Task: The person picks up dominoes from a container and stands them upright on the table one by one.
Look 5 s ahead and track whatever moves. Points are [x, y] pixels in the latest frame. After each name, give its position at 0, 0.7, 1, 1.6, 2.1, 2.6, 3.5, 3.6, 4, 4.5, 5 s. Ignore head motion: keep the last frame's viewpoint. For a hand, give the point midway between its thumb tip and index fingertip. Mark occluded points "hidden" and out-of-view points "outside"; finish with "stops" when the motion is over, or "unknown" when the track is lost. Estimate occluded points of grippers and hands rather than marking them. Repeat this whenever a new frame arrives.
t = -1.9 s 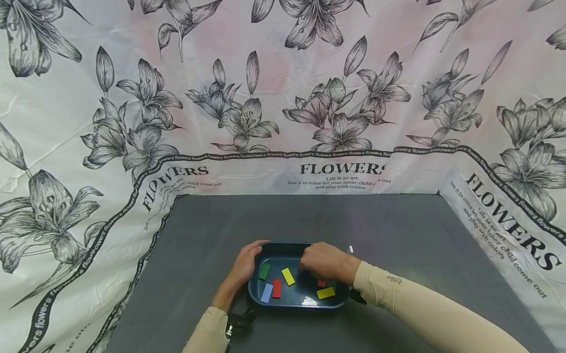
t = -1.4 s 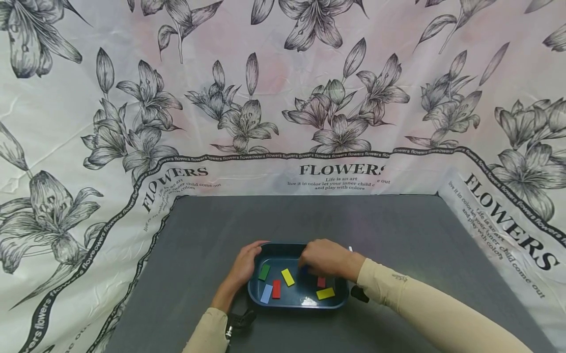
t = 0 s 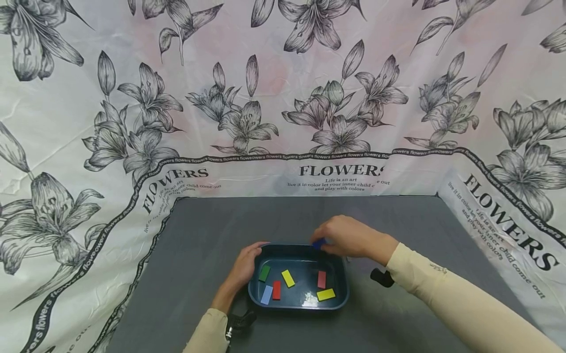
dark blue domino: [318, 243] [335, 236] [344, 235] [356, 236] [362, 241] [365, 242] [367, 247] [366, 248] [361, 252] [358, 255] [357, 255]
right hand: [322, 246] [338, 240] [347, 238] [359, 240] [365, 243] [368, 243] [370, 247] [369, 248] [365, 252] [361, 255] [360, 255]

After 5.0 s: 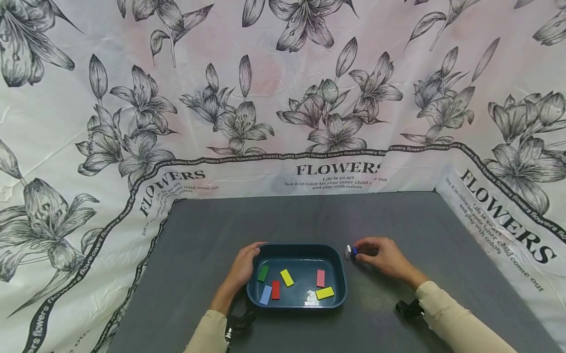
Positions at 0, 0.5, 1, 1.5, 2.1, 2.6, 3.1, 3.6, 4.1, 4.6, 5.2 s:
right hand: [358, 253] [360, 252] [360, 252] [361, 252] [367, 249] [371, 243] [370, 236] [365, 232] [354, 232] [346, 236] [334, 244]

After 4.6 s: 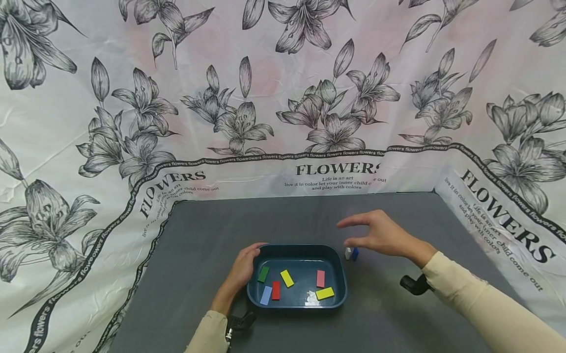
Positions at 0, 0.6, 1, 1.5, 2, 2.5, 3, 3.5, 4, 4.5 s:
right hand: [345, 235] [333, 244] [329, 251] [325, 258] [323, 266] [322, 272] [322, 276] stops

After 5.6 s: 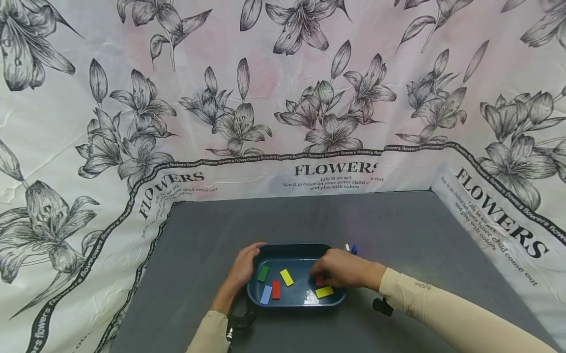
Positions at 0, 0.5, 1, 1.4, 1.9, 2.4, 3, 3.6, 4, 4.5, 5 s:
pink domino: [319, 279] [319, 279] [319, 279] [319, 279] [319, 279] [319, 282] [318, 281] [316, 277] [313, 269] [317, 259] [327, 247]
right hand: [319, 279] [319, 280] [316, 281] [315, 281] [316, 281] [319, 282] [318, 281] [314, 278] [314, 272] [317, 262] [329, 249]

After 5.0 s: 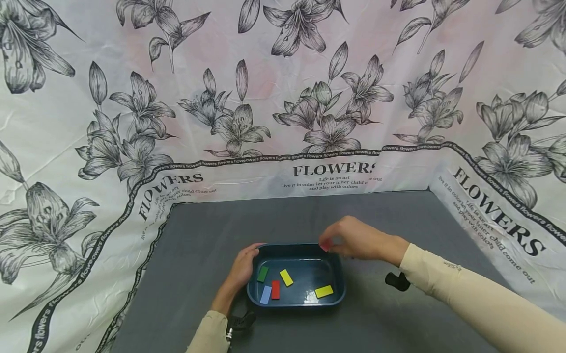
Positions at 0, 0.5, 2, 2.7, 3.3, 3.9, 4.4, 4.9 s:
pink domino: [325, 246] [337, 235] [368, 240] [363, 247] [360, 251] stops
right hand: [328, 249] [338, 238] [369, 240] [366, 247] stops

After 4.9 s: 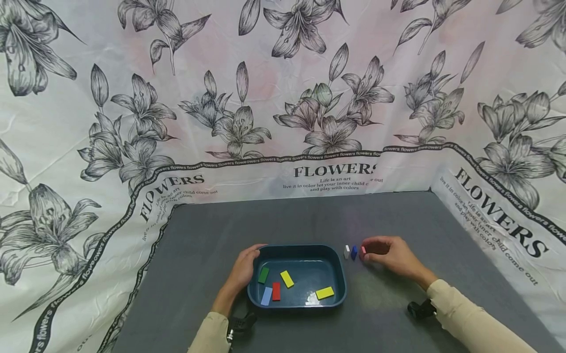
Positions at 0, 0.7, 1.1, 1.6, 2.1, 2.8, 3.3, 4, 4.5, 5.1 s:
right hand: [367, 250] [374, 243] [376, 236] [369, 234] [361, 234] [346, 240] [338, 245] [327, 260] [322, 269] [320, 281]

